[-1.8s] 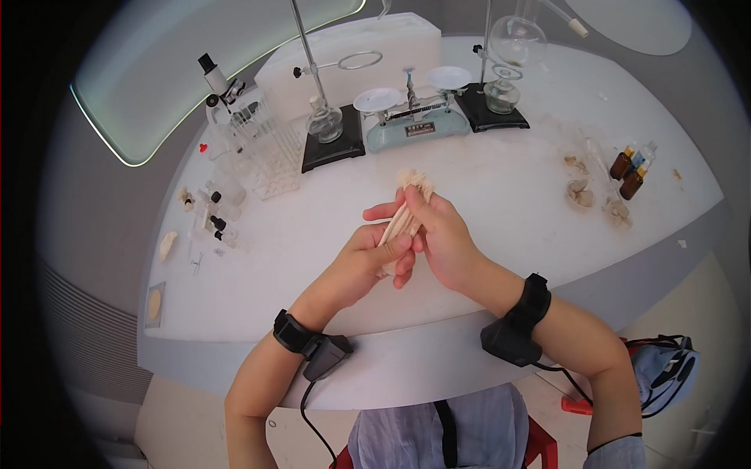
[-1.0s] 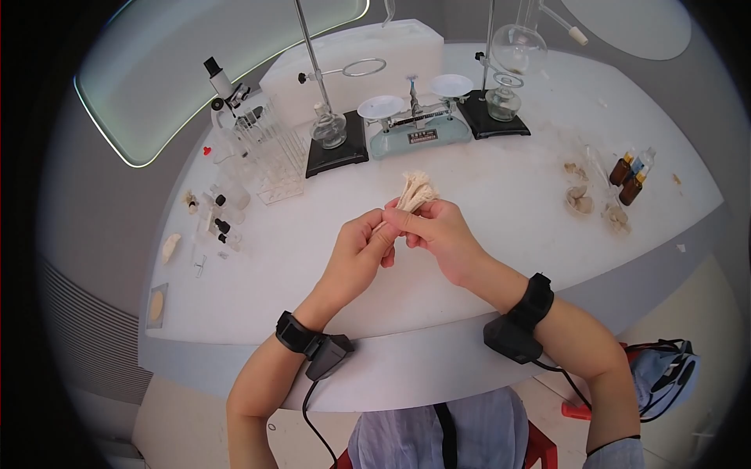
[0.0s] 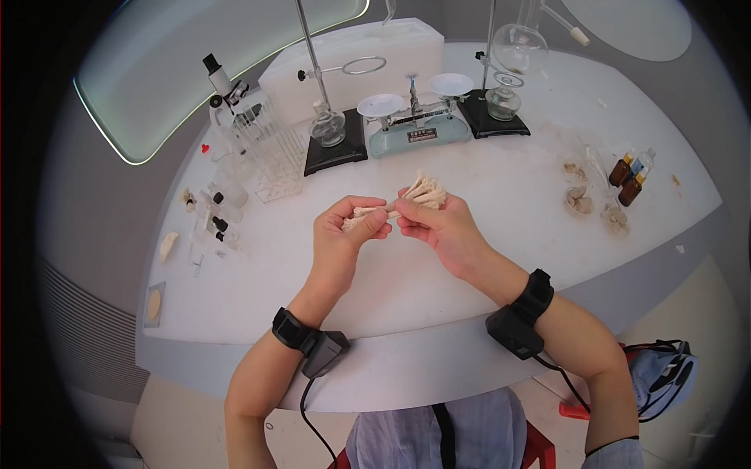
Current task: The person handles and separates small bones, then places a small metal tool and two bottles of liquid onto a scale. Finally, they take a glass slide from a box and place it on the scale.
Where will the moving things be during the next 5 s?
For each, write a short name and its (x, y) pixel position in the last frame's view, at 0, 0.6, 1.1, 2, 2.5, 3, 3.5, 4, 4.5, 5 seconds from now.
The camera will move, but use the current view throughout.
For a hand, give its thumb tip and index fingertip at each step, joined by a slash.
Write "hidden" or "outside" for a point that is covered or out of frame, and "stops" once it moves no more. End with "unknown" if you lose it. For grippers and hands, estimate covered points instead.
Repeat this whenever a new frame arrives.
bunch of cream cotton wicks: (401, 206) (387, 197) (385, 202) (395, 206) (384, 215) (387, 209) (394, 203) (396, 202) (390, 205) (395, 210)
grey-stained cotton wick: hidden hidden (366, 190) (348, 207) stops
left hand: (382, 211)/(384, 204) (367, 202)/(369, 196) (366, 202)/(370, 195) (374, 210)/(372, 207) (371, 202)/(392, 212) (376, 208)/(385, 201) (390, 220)/(395, 212) (390, 223)/(394, 212) (390, 222)/(397, 215) (398, 226)/(406, 219)
right hand: (402, 201)/(403, 197) (411, 194)/(418, 182) (401, 199)/(390, 194) (441, 163)/(426, 171) (404, 191)/(391, 205) (392, 214)/(386, 207) (395, 211)/(403, 194) (389, 215)/(402, 193) (385, 223)/(386, 208) (399, 204)/(395, 210)

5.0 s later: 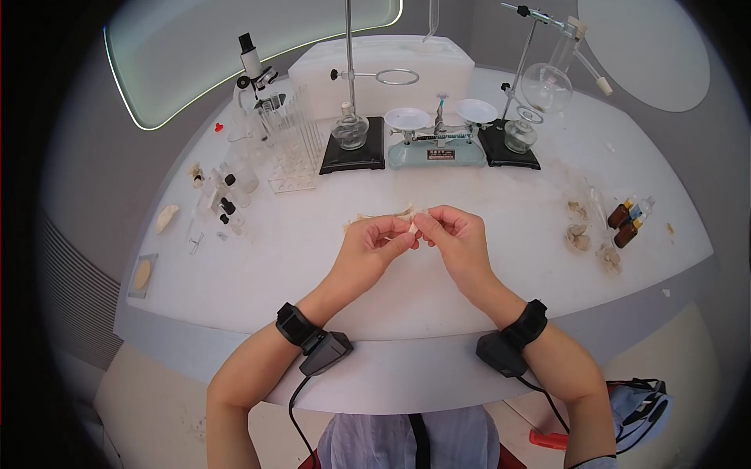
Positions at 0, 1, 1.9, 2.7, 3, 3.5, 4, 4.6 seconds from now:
bunch of cream cotton wicks: (413, 223) (392, 205) (377, 195) (401, 211) (400, 209) (404, 213) (407, 215) (409, 221)
left hand: (414, 238)/(421, 233) (387, 212)/(389, 213) (375, 203)/(380, 206) (399, 222)/(404, 223) (396, 218)/(401, 222) (400, 224)/(400, 223) (401, 226)/(402, 231) (402, 231)/(408, 240)
right hand: (418, 217)/(412, 222) (423, 213)/(421, 211) (414, 238)/(406, 231) (416, 219)/(416, 218) (416, 221)/(418, 218) (414, 226)/(418, 227) (415, 222)/(416, 218) (413, 229)/(401, 225)

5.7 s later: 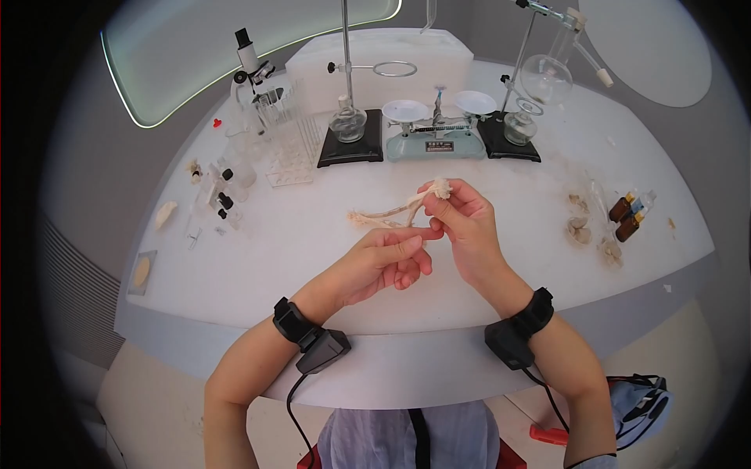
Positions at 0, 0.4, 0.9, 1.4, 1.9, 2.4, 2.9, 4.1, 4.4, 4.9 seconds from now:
bunch of cream cotton wicks: (432, 192) (419, 203) (417, 219) (416, 209) (409, 210) (402, 206) (404, 221) (410, 210) (409, 213) (408, 217)
left hand: (421, 233)/(439, 237) (415, 232)/(411, 188) (411, 233)/(426, 218) (406, 223)/(403, 222) (403, 220)/(400, 220) (397, 216)/(391, 207) (413, 225)/(402, 215) (399, 218)/(403, 208) (395, 221)/(398, 209) (400, 223)/(401, 213)
right hand: (428, 197)/(426, 188) (444, 186)/(439, 186) (432, 195)/(432, 194) (418, 209)/(416, 204) (413, 213)/(407, 210) (403, 219)/(399, 211) (412, 208)/(408, 216) (416, 208)/(416, 209) (415, 210)/(413, 210) (409, 216)/(410, 217)

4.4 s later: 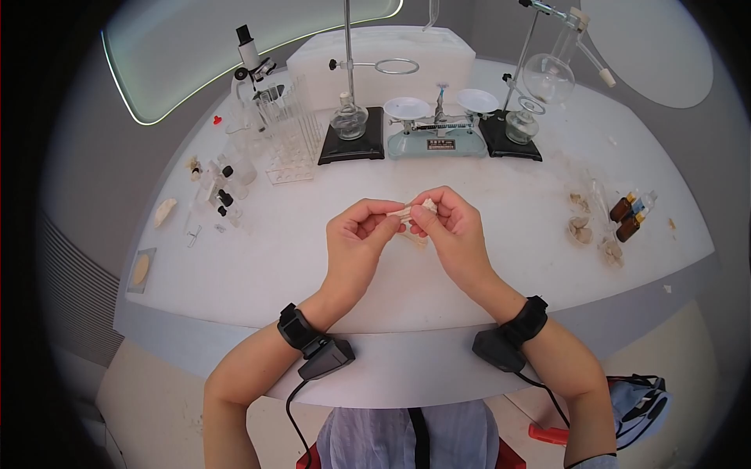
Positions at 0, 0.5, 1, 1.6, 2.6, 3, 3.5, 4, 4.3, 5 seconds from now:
bunch of cream cotton wicks: (411, 211) (410, 216) (420, 226) (404, 210) (383, 203) (360, 190) (379, 206) (381, 207) (388, 207) (397, 208)
thin cream cotton wick: hidden hidden hidden hidden (403, 235) (403, 235) (422, 247) (437, 257) (428, 262) (428, 262)
left hand: (396, 219)/(400, 207) (402, 222)/(403, 211) (407, 233)/(404, 223) (395, 216)/(394, 213) (388, 207)/(393, 207) (360, 189)/(369, 190) (379, 206)/(389, 207) (377, 208)/(391, 210) (385, 209)/(399, 209) (398, 219)/(404, 212)
right hand: (417, 208)/(415, 208) (411, 214)/(412, 215) (419, 210)/(415, 216) (410, 218)/(403, 208) (418, 212)/(417, 207) (416, 239)/(417, 237) (412, 239)/(417, 235) (422, 212)/(421, 202) (427, 199)/(421, 189) (410, 215)/(408, 217)

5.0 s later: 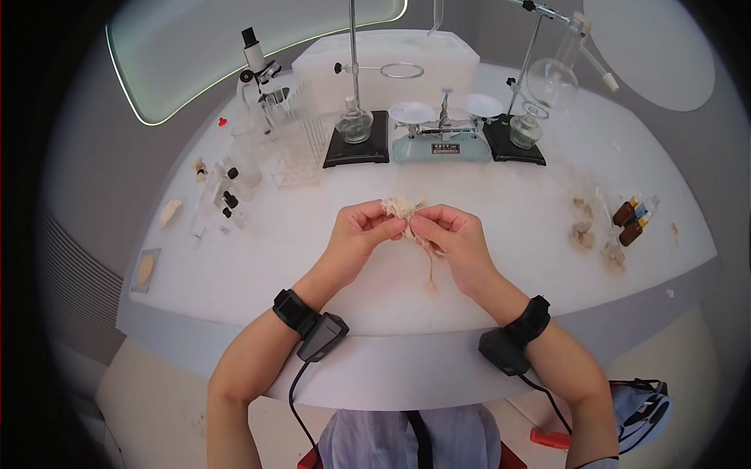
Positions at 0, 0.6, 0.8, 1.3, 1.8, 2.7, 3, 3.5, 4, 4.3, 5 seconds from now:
bunch of cream cotton wicks: (401, 212) (403, 216) (393, 211) (389, 214) (394, 211) (396, 219) (391, 226) (393, 227) (400, 220) (409, 218) (409, 213)
left hand: (402, 223)/(409, 216) (407, 229)/(415, 223) (394, 213)/(403, 214) (379, 200)/(394, 201) (390, 211)/(402, 209) (408, 234)/(403, 221) (405, 235)/(401, 224) (416, 239)/(408, 221) (408, 227)/(408, 214) (400, 217)/(403, 210) (407, 227)/(411, 208)
right hand: (414, 219)/(412, 221) (414, 223)/(420, 224) (415, 220)/(417, 217) (410, 236)/(400, 224) (408, 231)/(409, 229) (414, 221)/(409, 212) (411, 224)/(408, 219) (412, 224)/(414, 220) (416, 221)/(421, 221) (413, 224)/(417, 211) (420, 217)/(422, 183)

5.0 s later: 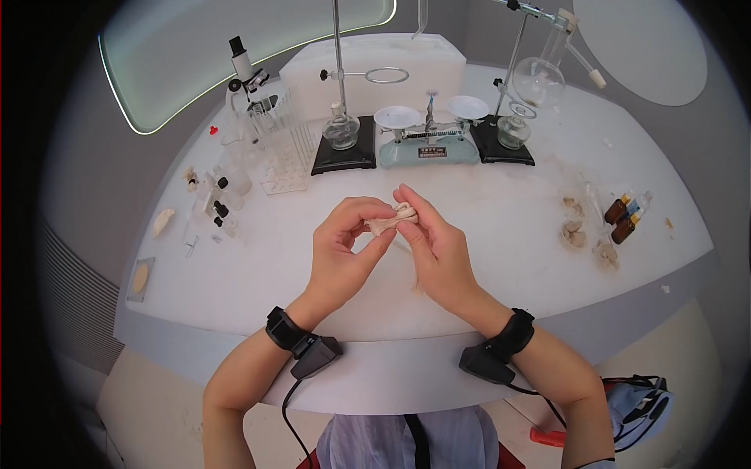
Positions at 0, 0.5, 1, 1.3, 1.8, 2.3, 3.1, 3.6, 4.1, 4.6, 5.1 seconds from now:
bunch of cream cotton wicks: (392, 219) (385, 223) (383, 227) (413, 204) (397, 222) (393, 225) (395, 224) (400, 224) (419, 199) (417, 199) (412, 201)
thin cream cotton wick: (408, 254) (408, 254) (408, 254) (408, 254) (408, 254) (408, 254) (408, 254) (408, 254) (414, 274) (380, 241) (393, 255)
left hand: (391, 233)/(394, 214) (389, 234)/(386, 212) (384, 242)/(376, 193) (381, 236)/(367, 190) (385, 231)/(379, 218) (383, 233)/(382, 218) (375, 232)/(375, 230) (378, 232)/(380, 227) (393, 264)/(400, 255) (379, 220)/(387, 208) (394, 234)/(404, 222)
right hand: (403, 222)/(405, 188) (395, 230)/(394, 200) (395, 232)/(385, 216) (412, 215)/(400, 206) (405, 232)/(392, 215) (403, 234)/(396, 221) (405, 235)/(403, 225) (405, 233)/(400, 225) (414, 214)/(411, 214) (417, 210)/(413, 215) (410, 217)/(405, 224)

